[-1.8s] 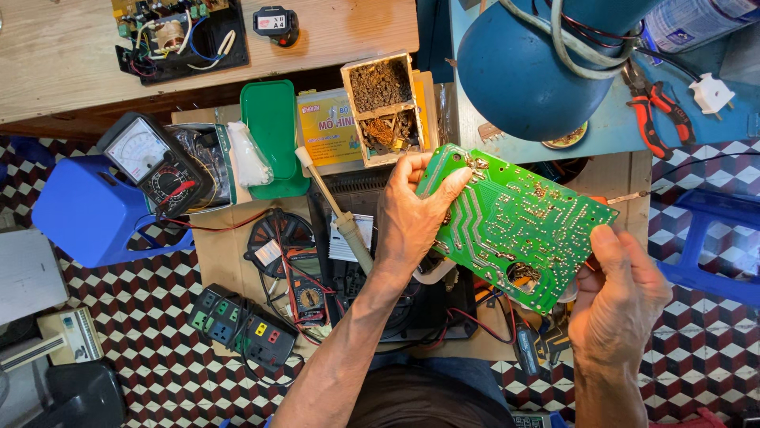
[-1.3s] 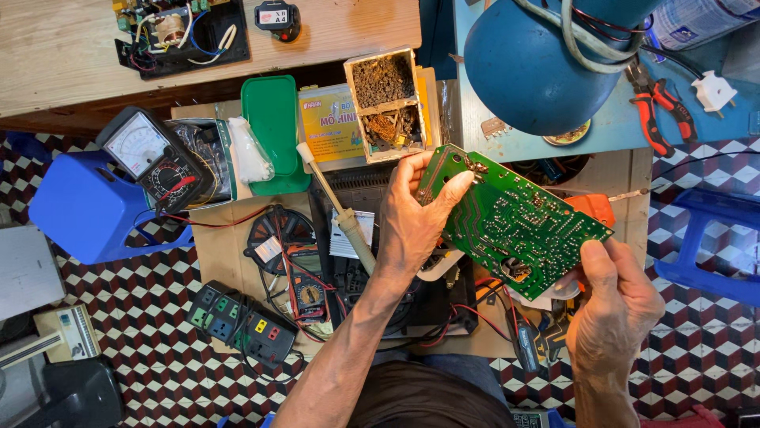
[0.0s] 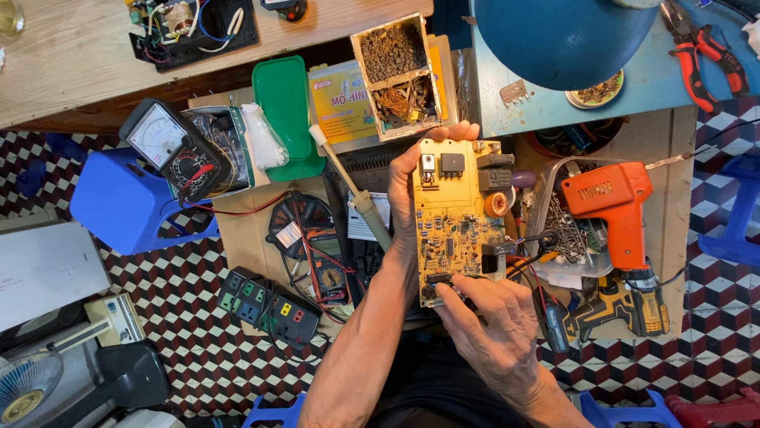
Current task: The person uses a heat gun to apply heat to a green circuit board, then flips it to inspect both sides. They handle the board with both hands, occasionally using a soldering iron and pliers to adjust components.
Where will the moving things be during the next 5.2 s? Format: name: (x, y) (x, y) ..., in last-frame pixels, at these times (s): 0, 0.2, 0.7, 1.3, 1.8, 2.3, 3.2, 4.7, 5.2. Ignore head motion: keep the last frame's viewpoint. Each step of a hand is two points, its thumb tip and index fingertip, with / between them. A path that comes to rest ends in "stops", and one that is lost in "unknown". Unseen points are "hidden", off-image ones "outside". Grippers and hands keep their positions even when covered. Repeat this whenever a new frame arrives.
green and yellow circuit board: (457, 221) (456, 223) (451, 226) (450, 229) (450, 231) (446, 232) (454, 235) (526, 213) (521, 218)
left hand: (415, 149)/(446, 137) (413, 151)/(444, 139) (408, 157)/(435, 144) (406, 163)/(432, 149) (406, 167)/(431, 152) (402, 167)/(428, 154) (409, 165)/(433, 152) (477, 178)/(483, 156) (466, 186)/(476, 175)
right hand: (442, 307)/(442, 287) (440, 308)/(440, 288) (432, 312)/(431, 293) (430, 310)/(427, 291) (428, 316)/(423, 294) (427, 314)/(424, 293) (458, 307)/(441, 280) (601, 201)/(591, 171) (598, 207)/(592, 176)

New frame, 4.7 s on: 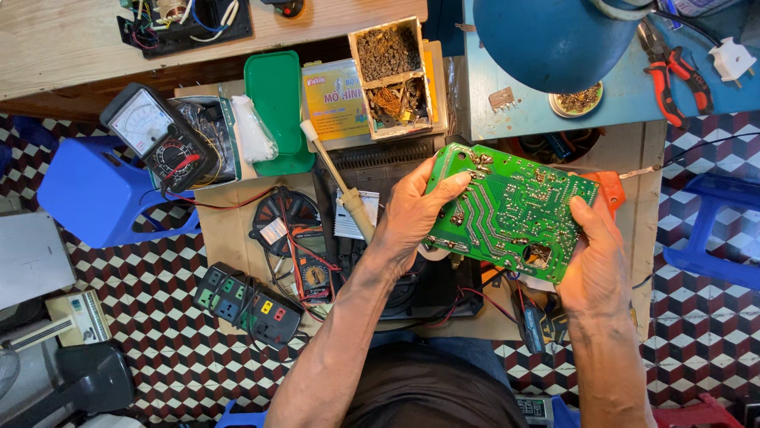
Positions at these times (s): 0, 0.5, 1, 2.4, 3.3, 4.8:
green and yellow circuit board: (508, 212) (504, 216) (503, 219) (495, 221) (469, 224) (498, 219)
left hand: (463, 176)/(469, 156) (453, 183)/(462, 174) (460, 186)/(467, 178) (441, 181)/(460, 188) (459, 241)/(455, 202) (479, 294)/(481, 254)
right hand: (576, 202)/(567, 175) (574, 207)/(568, 179) (573, 210)/(569, 181) (557, 207)/(541, 186) (454, 308)/(487, 247) (471, 300)/(500, 262)

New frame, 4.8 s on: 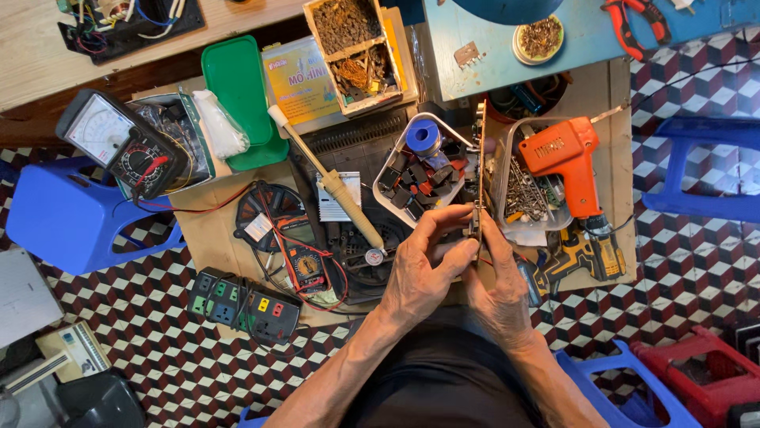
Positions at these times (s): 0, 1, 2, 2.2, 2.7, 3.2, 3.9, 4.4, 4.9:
green and yellow circuit board: (480, 172) (470, 195) stops
left hand: (470, 248)/(467, 210) (444, 257)/(437, 230) (447, 259)/(450, 230) (447, 259)/(450, 227) (448, 257)/(448, 224) (444, 255)/(446, 224) (447, 259)/(456, 217) (451, 258)/(461, 215) (453, 254)/(463, 210)
right hand: (464, 260)/(488, 216) (459, 236)/(464, 225) (469, 241)/(472, 232) stops

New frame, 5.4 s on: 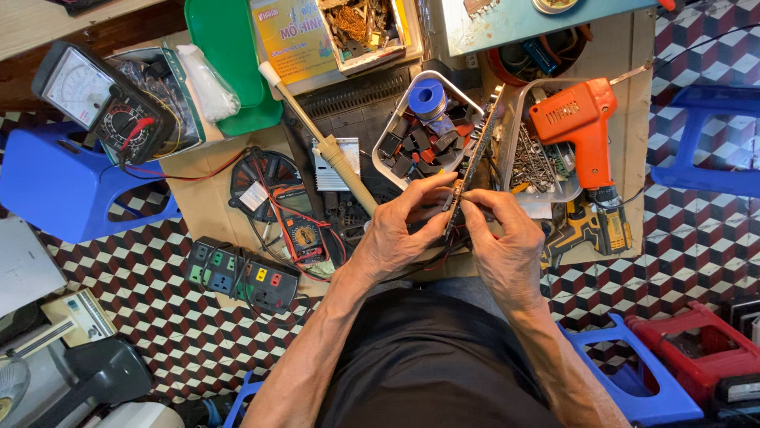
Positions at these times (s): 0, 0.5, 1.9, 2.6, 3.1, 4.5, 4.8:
green and yellow circuit board: (473, 160) (459, 158) (432, 133) (430, 129) (430, 130) (420, 139) (420, 139)
left hand: (446, 219)/(450, 175) (420, 198)/(419, 166) (388, 109)/(368, 109) (388, 97)/(369, 97) (386, 100)/(371, 99) (294, 159)/(313, 157) (301, 179)/(302, 167)
right hand: (464, 203)/(467, 192) (445, 203)/(447, 177) (479, 174)/(478, 164) (466, 180)/(470, 166) (470, 179)/(471, 163) (587, 185)/(624, 153) (588, 192)/(638, 162)

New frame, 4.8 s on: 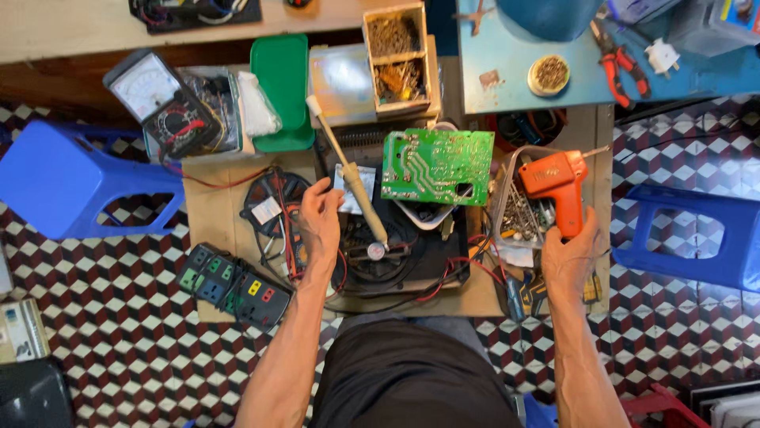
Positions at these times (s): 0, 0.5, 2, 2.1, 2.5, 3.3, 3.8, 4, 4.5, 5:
green and yellow circuit board: (437, 166) (437, 166) (466, 187) (476, 210) (471, 205) (570, 211) (481, 170) (453, 168) (453, 179) (451, 180)
blue solder wire spool: (441, 143) (441, 143) (441, 143) (441, 143) (441, 143) (449, 144) (331, 184) (332, 213) (381, 222) (425, 234)
left hand: (332, 189)/(331, 184) (373, 230)/(371, 223) (403, 201)/(400, 184) (416, 227)/(414, 207) (402, 209)/(402, 195) (449, 164)/(439, 136) (341, 190)/(329, 187) (342, 220)/(333, 216) (393, 237)/(377, 225) (430, 256)/(413, 232)
right hand: (557, 229)/(591, 208) (507, 262)/(529, 240) (491, 207)/(496, 186) (501, 220)/(503, 202) (515, 229)/(510, 208) (591, 261)/(600, 238) (517, 205)/(512, 190) (490, 194)/(484, 179) (488, 201)/(488, 186) (495, 227)/(489, 218)

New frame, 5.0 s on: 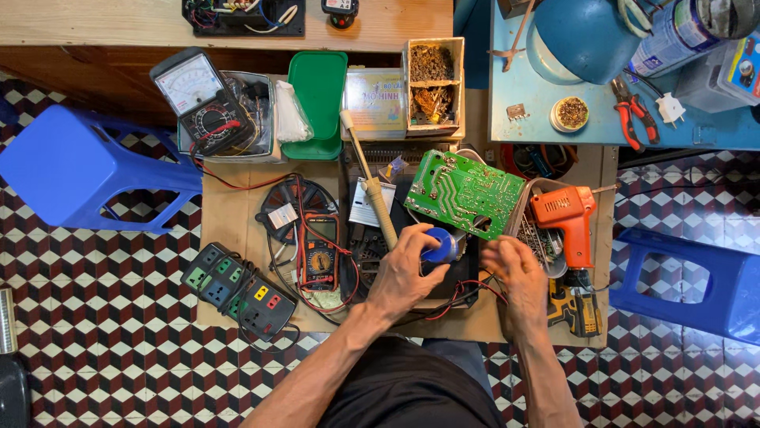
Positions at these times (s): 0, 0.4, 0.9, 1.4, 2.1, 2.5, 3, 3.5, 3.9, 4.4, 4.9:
blue solder wire spool: (439, 246) (468, 262) (441, 232) (436, 231) (420, 224) (408, 239) (394, 242) (403, 220) stops
left hand: (446, 267)/(432, 242) (474, 280)/(460, 238) (434, 234)/(432, 222) (447, 238)/(439, 230) (435, 212)/(441, 217) (434, 223)/(441, 231) (425, 218)/(431, 224) (410, 184)/(411, 191) (413, 184)/(416, 190) stops
right hand: (507, 246)/(499, 237) (486, 251)/(460, 248) (449, 251)/(453, 224) (460, 238)/(454, 229) (464, 222)/(460, 214) (473, 216)/(465, 209) (462, 221)/(457, 212) (452, 193)/(451, 165) (453, 191)/(448, 166) (453, 191)/(447, 167) (459, 185)/(463, 156)

